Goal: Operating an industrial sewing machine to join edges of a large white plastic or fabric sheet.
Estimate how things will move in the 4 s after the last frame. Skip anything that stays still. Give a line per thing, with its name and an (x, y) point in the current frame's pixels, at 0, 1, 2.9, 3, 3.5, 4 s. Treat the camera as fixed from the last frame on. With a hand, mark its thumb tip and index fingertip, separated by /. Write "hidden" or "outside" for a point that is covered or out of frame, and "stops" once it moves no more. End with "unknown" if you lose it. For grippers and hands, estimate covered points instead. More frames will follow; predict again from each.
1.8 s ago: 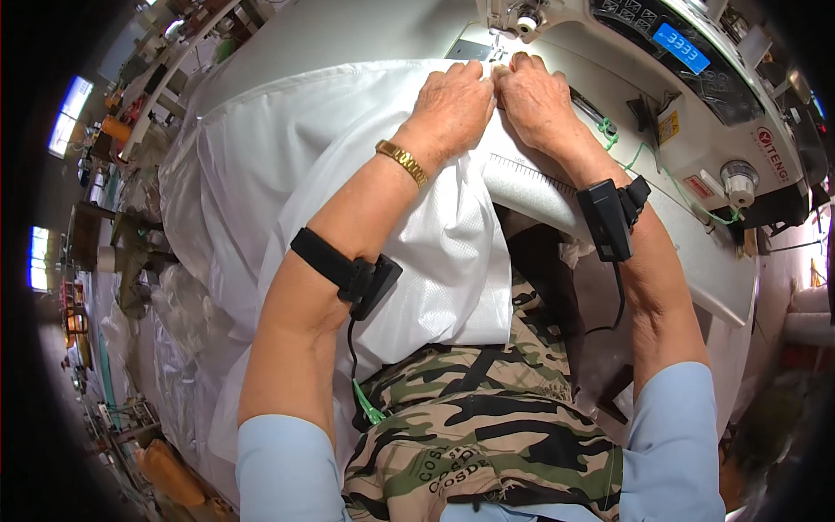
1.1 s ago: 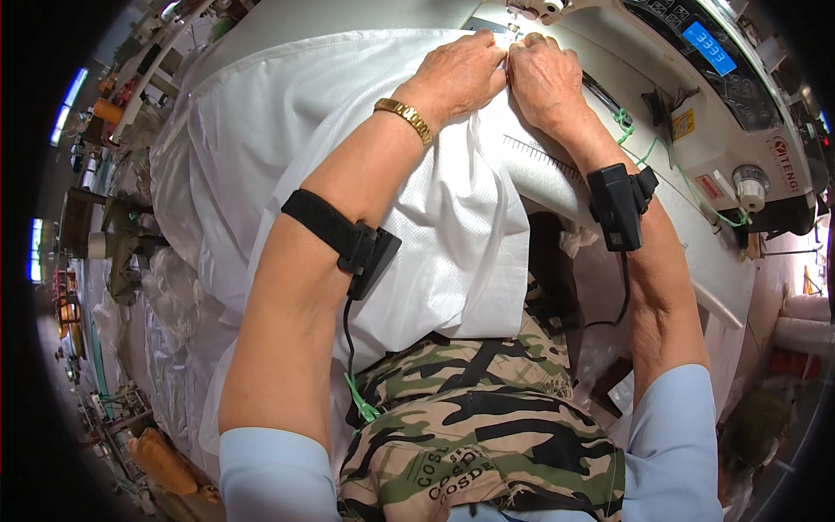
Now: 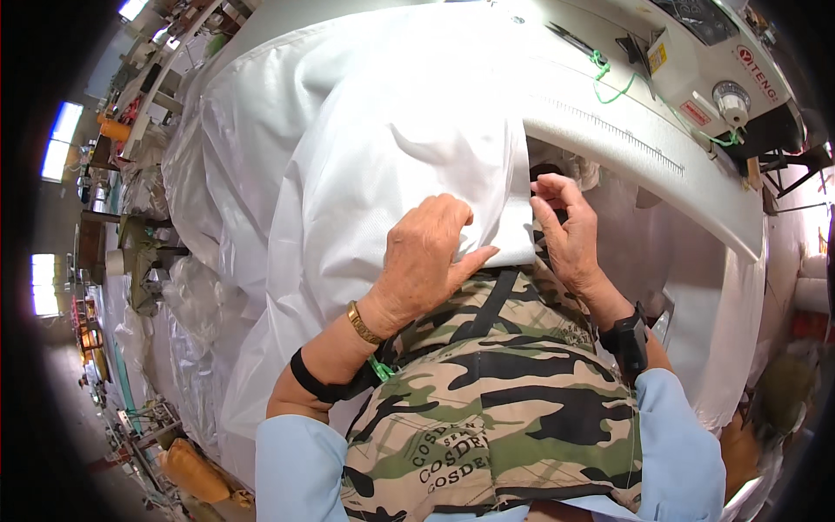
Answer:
large white fabric sheet: (359, 163) (354, 175) (335, 63) (337, 61) (314, 136) (307, 177)
left hand: (483, 238)/(468, 218) (446, 189)/(440, 199) (368, 143)/(361, 142) (363, 145)/(354, 145) (393, 206)/(394, 199) (408, 205)/(398, 165)
right hand: (535, 199)/(538, 177) (462, 275)/(457, 260) (339, 286)/(318, 261) (325, 306)/(311, 287) (425, 164)/(429, 158) (438, 125)/(431, 114)

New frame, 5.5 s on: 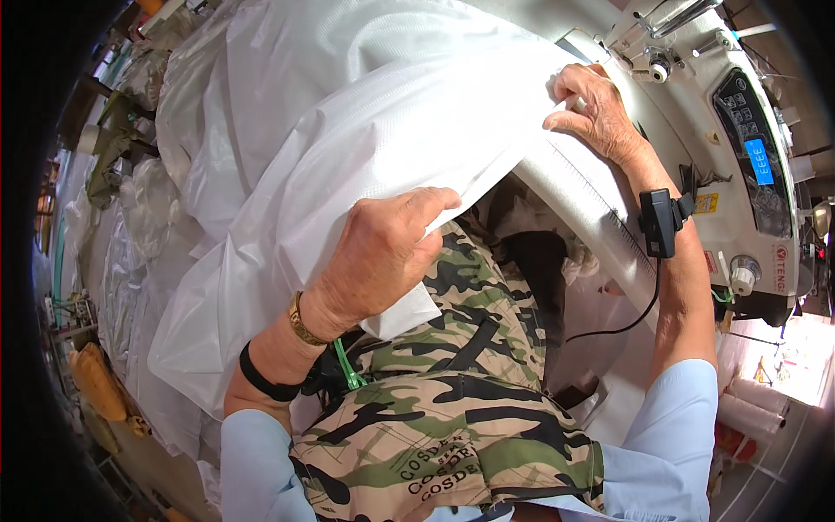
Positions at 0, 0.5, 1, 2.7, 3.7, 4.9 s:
large white fabric sheet: (326, 170) (354, 143) (400, 91) (394, 150) (295, 113) (409, 180)
left hand: (430, 231)/(449, 203) (463, 243)/(471, 240) (503, 193)/(494, 192) (207, 328)/(195, 302) unknown
right hand: (542, 136)/(566, 104) (561, 109)/(583, 107) (554, 120)/(582, 96) (622, 126)/(607, 133) (182, 176)/(161, 159) (382, 396)/(376, 369)

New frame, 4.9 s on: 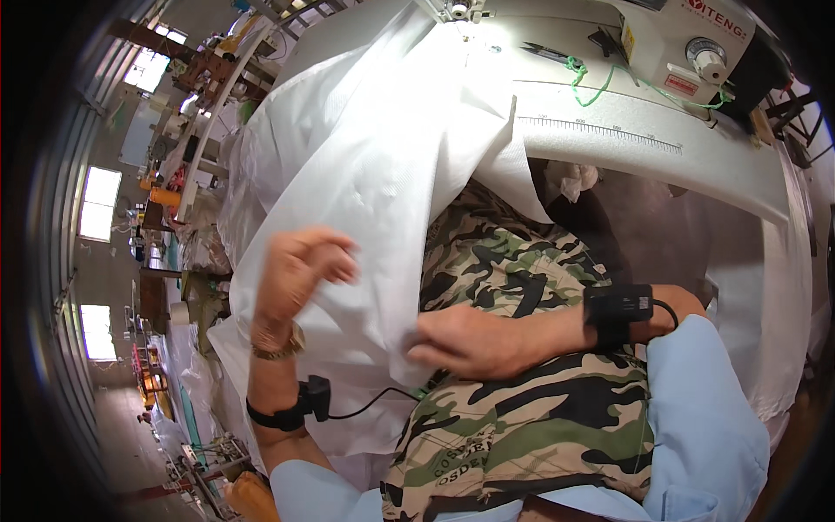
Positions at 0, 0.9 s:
large white fabric sheet: (359, 209) (337, 214)
left hand: (336, 253)/(336, 250) (271, 169)/(279, 185)
right hand: (416, 357)/(413, 341) (412, 190)/(413, 196)

